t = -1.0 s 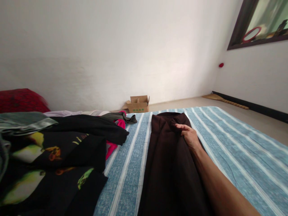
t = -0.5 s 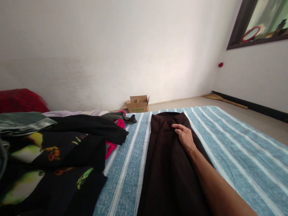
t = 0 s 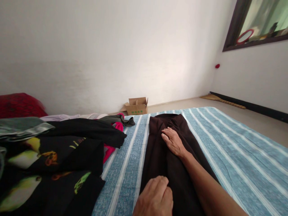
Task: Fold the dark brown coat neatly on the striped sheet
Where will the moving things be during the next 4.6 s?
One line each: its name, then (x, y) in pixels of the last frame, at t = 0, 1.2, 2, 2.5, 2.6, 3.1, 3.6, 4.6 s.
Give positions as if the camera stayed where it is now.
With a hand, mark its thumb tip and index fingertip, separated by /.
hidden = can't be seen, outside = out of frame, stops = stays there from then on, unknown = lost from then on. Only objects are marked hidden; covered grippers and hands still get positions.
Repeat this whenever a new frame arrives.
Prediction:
dark brown coat: (172, 168) (189, 203) (185, 187) (184, 186) (184, 186) (183, 187) (187, 192) (188, 196)
right hand: (162, 135)/(160, 133) (183, 130)/(179, 133) (201, 157)/(197, 155) (199, 158)/(195, 154) (199, 158)/(194, 154) (199, 158)/(194, 154) (200, 159)/(196, 154) (198, 160)/(196, 152)

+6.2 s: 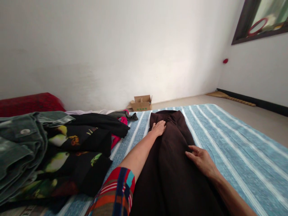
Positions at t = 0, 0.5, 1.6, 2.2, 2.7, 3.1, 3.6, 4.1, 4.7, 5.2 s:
dark brown coat: (175, 165) (174, 164) (176, 173) (174, 173) (171, 184) (168, 178) (168, 173) (168, 173) (168, 174) (170, 177)
left hand: (167, 129)/(167, 124) (166, 128)/(167, 126) (163, 137)/(163, 132) (161, 141)/(160, 135) (171, 148)/(166, 149) (159, 147)/(155, 150) (146, 139)/(143, 137) (145, 140)/(144, 139) (145, 143)/(143, 142) (148, 154)/(146, 157)
right hand: (186, 152)/(186, 147) (186, 151)/(184, 148) (185, 156)/(186, 155) (183, 169)/(172, 149) (172, 182)/(161, 157) (173, 183)/(163, 167) (174, 166)/(169, 159) (174, 162)/(173, 159) stops

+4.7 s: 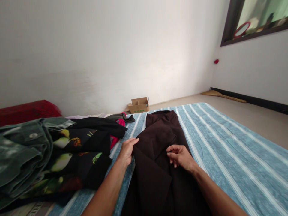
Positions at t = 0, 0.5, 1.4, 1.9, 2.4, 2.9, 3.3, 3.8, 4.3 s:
dark brown coat: (162, 166) (163, 168) (162, 168) (162, 168) (164, 168) (169, 177) (174, 169) (174, 170) (175, 174)
left hand: (141, 141)/(139, 140) (143, 150)/(142, 153) (140, 151)/(140, 149) (138, 150)/(141, 147) (143, 146)/(145, 144) (185, 141)/(180, 150) (159, 149)/(160, 146) (141, 169)/(139, 167) (167, 174)/(169, 166)
right hand: (167, 154)/(167, 152) (167, 155)/(167, 152) (167, 154)/(167, 152) (167, 155)/(167, 152) (167, 154)/(167, 152) (185, 160)/(183, 160) (192, 151)/(186, 148) (193, 149)/(191, 149) (194, 151)/(191, 150)

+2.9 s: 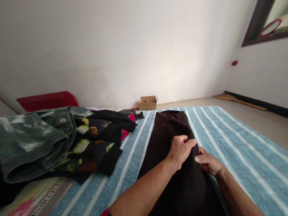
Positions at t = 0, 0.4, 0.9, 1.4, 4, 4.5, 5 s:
dark brown coat: (178, 174) (182, 167) (182, 168) (183, 172) hidden (173, 160) (178, 172)
left hand: (197, 141)/(191, 149) (168, 146)/(169, 143) (149, 162)/(147, 160) (175, 170)/(178, 163) unknown
right hand: (195, 160)/(192, 160) (202, 152)/(196, 149) (203, 150)/(201, 150) (203, 153)/(201, 152) unknown

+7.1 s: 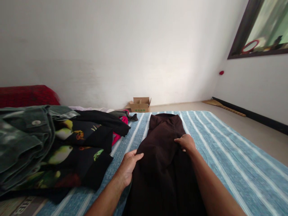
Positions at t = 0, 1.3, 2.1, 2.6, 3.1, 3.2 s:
dark brown coat: (162, 167) (165, 162) (166, 157) (170, 162) (170, 170) (171, 170)
left hand: (147, 155)/(148, 151) (171, 149)/(176, 141) (175, 135)/(178, 127) (189, 157)/(194, 152) (188, 163)/(193, 160) (188, 164)/(192, 162)
right hand: (175, 140)/(179, 142) (176, 141)/(176, 142) (174, 139)/(176, 141) (180, 138)/(177, 141) (182, 133)/(180, 141) (182, 131)/(181, 141)

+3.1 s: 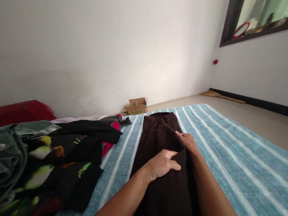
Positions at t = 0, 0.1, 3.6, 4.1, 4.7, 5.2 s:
dark brown coat: (164, 179) (165, 179) (165, 161) (162, 159) (160, 169) (165, 193)
right hand: (176, 133)/(176, 141) (176, 131)/(176, 141) (163, 122)/(165, 122) (168, 128)/(171, 128) (188, 158)/(183, 153) outside

